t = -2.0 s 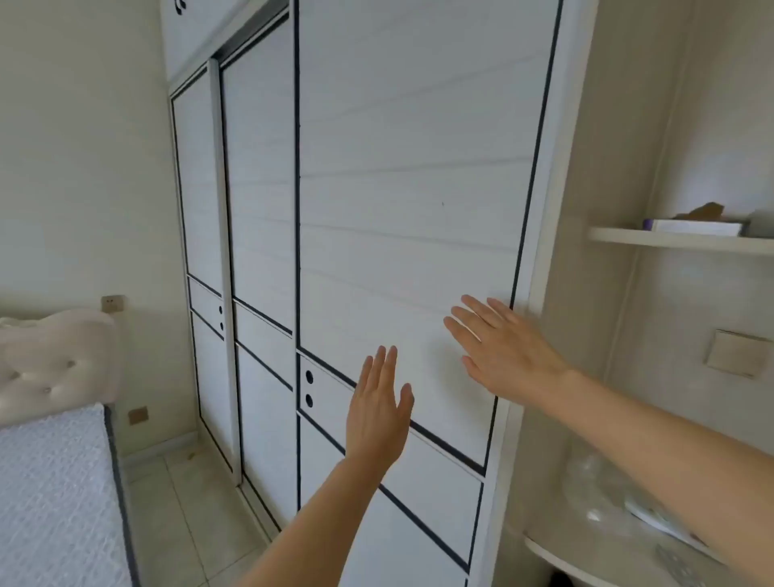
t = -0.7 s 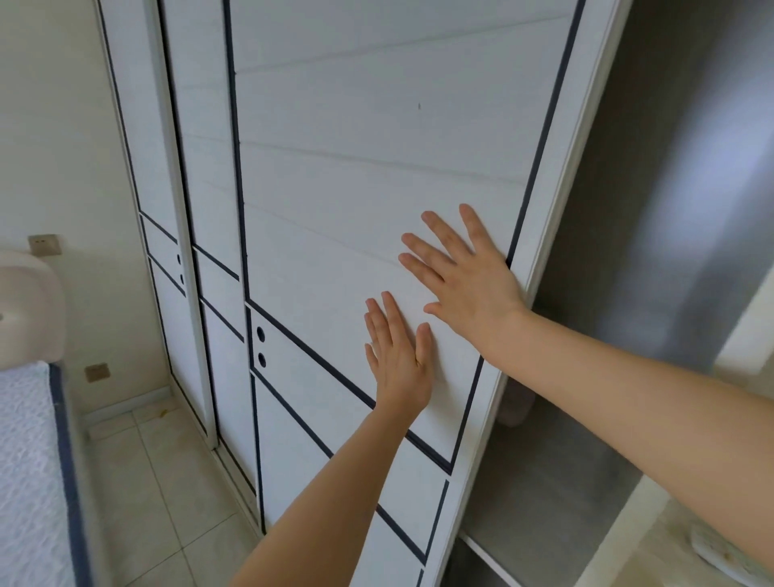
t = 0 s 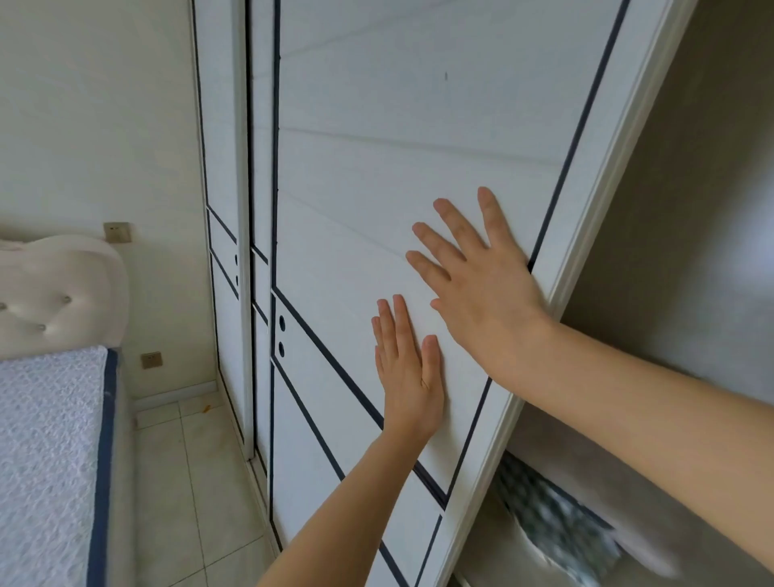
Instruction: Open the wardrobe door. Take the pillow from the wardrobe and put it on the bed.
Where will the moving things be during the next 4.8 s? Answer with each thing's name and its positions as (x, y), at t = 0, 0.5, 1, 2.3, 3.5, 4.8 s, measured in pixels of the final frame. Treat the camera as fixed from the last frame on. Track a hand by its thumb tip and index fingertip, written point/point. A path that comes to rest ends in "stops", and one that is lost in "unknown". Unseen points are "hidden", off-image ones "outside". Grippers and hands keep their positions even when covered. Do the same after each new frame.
white sliding wardrobe door: (405, 266) (345, 232) (302, 207) (267, 280) stops
gray pillow with blue quilted panel: (605, 484) (605, 484) (605, 484) (605, 484) (512, 348) (609, 293)
left hand: (426, 334)/(395, 296) (360, 285)/(342, 260) (315, 255)/(304, 235) (398, 289)/(408, 293) (462, 365)/(490, 349) (675, 277)/(715, 283)
right hand: (424, 302)/(403, 240) (359, 266)/(338, 212) (312, 230)/(297, 196) (460, 286)/(456, 272) (517, 401)/(528, 361) outside

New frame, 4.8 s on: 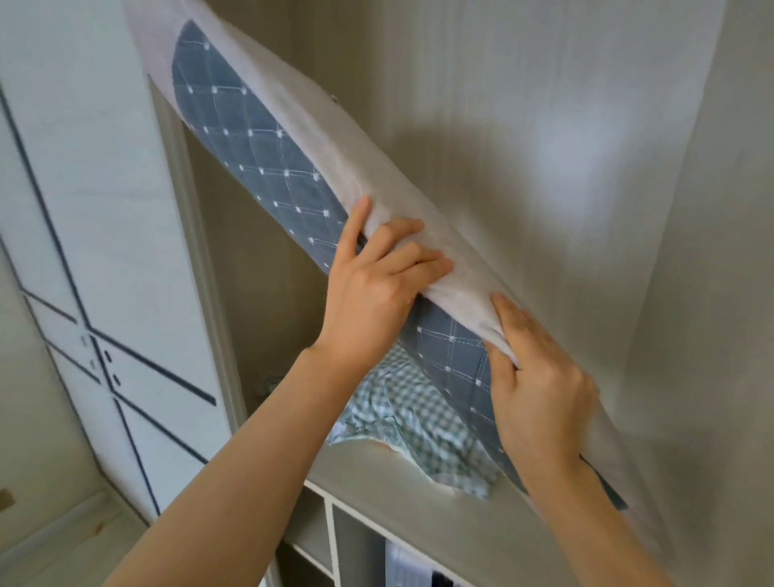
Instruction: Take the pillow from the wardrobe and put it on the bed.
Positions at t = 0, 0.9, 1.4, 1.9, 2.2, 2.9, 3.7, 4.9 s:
gray pillow with blue quilted panel: (387, 278) (68, 558) outside outside outside outside outside outside
left hand: (418, 258)/(439, 255) (202, 517)/(236, 504) outside outside outside outside outside outside
right hand: (499, 338)/(502, 300) (354, 518)/(344, 476) outside/(121, 559) outside outside outside outside outside

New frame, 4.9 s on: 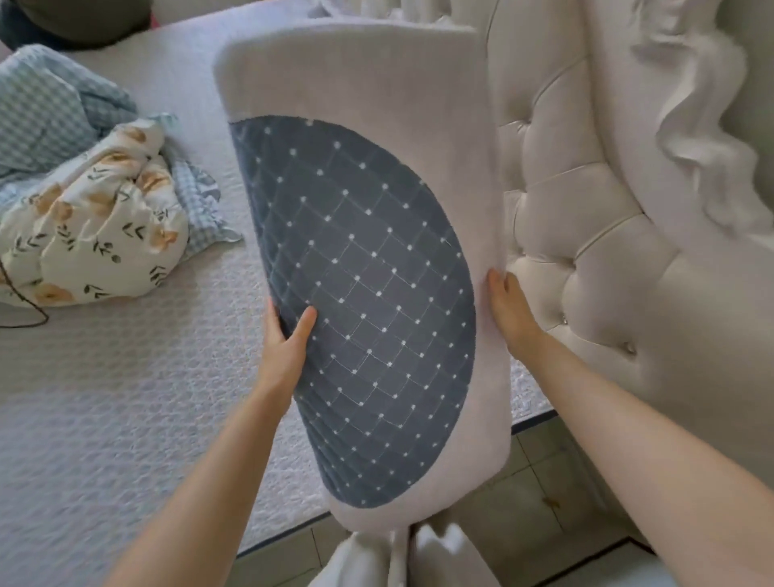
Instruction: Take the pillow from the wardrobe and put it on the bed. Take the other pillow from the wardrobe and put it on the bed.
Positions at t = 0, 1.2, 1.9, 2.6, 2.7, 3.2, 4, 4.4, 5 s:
gray pillow with blue quilted panel: (381, 272) (415, 279) (427, 254) (426, 258) (426, 258) (426, 258) hidden hidden hidden
left hand: (310, 303)/(277, 290) (401, 306)/(363, 312) (423, 307)/(379, 296) (424, 353)/(405, 338) (421, 375)/(412, 365) (315, 536)/(327, 524) outside outside unknown
right hand: (495, 269)/(493, 273) (476, 287)/(500, 272) (484, 320)/(507, 294) (479, 337)/(493, 319) (468, 351)/(478, 332) (355, 470)/(349, 451) outside outside outside

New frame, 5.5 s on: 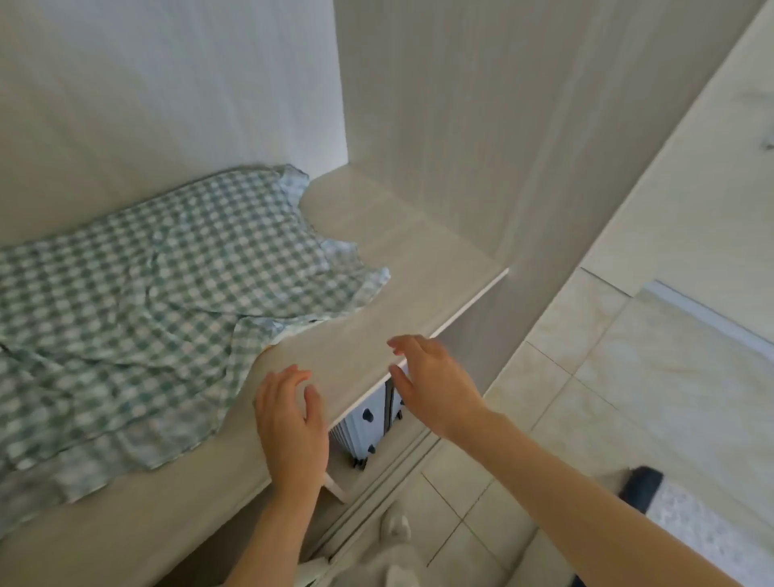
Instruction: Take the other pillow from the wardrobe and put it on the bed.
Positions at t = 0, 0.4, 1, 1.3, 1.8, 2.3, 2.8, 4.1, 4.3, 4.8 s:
floral and green checkered pillow: (151, 321) (151, 321) (151, 321) (159, 295) (197, 271) (277, 244) (264, 251) (342, 318) (355, 317) (416, 341)
left hand: (310, 389)/(310, 375) (247, 356)/(237, 341) (217, 366)/(163, 329) (190, 369)/(174, 345) (192, 292)/(198, 288) (173, 142)/(171, 126) (195, 266)/(149, 221) (290, 357)/(224, 386) (317, 340)/(253, 394) (401, 348)/(330, 425)
right hand: (393, 360)/(390, 336) (306, 293)/(304, 270) (317, 318)/(268, 273) (332, 311)/(284, 277) (295, 272)/(262, 237) (282, 149)/(275, 126) (269, 130)/(275, 133) (310, 259)/(317, 248) (325, 257)/(339, 247) (384, 272)/(389, 261)

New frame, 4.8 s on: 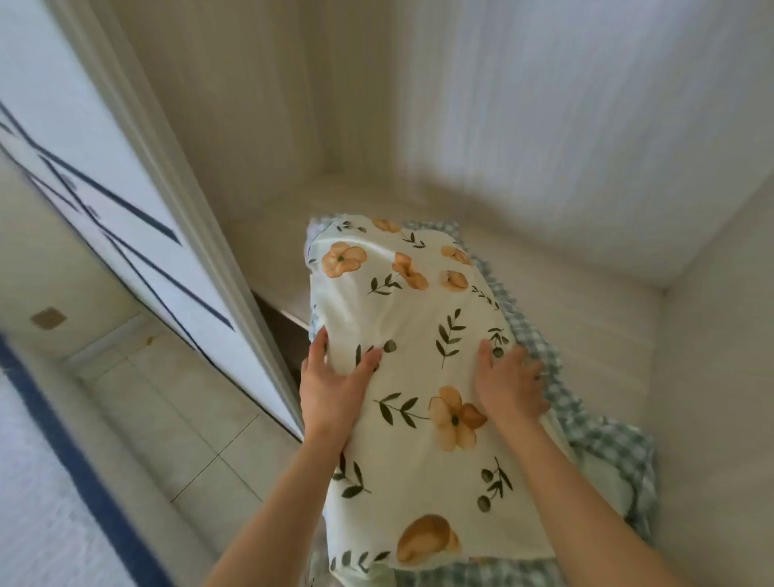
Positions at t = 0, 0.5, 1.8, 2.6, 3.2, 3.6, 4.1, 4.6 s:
floral and green checkered pillow: (429, 393) (310, 356) outside outside outside outside outside outside
left hand: (381, 346)/(323, 324) (255, 424)/(147, 369) outside outside outside outside outside outside
right hand: (488, 342)/(521, 355) (422, 358)/(448, 348) outside outside outside outside outside outside

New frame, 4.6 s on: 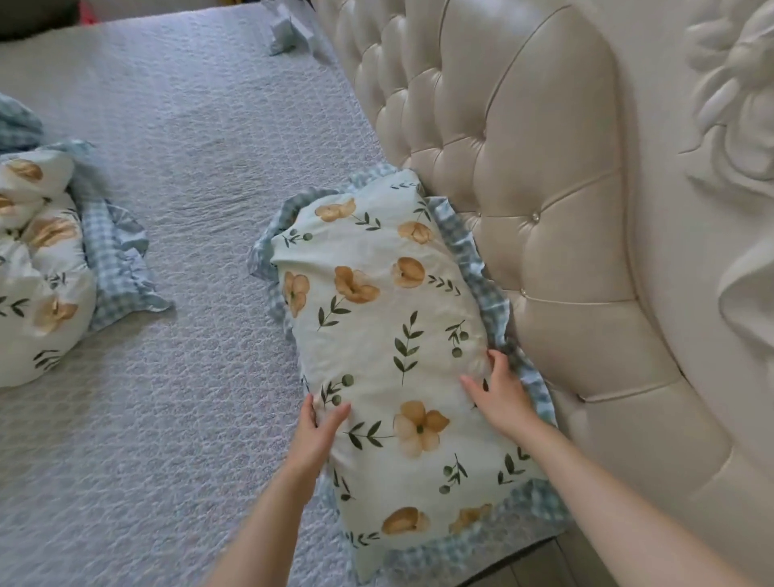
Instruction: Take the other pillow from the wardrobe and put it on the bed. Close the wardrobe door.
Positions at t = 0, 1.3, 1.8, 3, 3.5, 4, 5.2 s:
floral and green checkered pillow: (399, 357) (424, 355) (424, 405) hidden hidden hidden hidden
left hand: (350, 399)/(310, 389) (391, 472)/(368, 433) outside unknown
right hand: (460, 374)/(490, 352) (492, 449)/(505, 408) (336, 557)/(329, 515) unknown

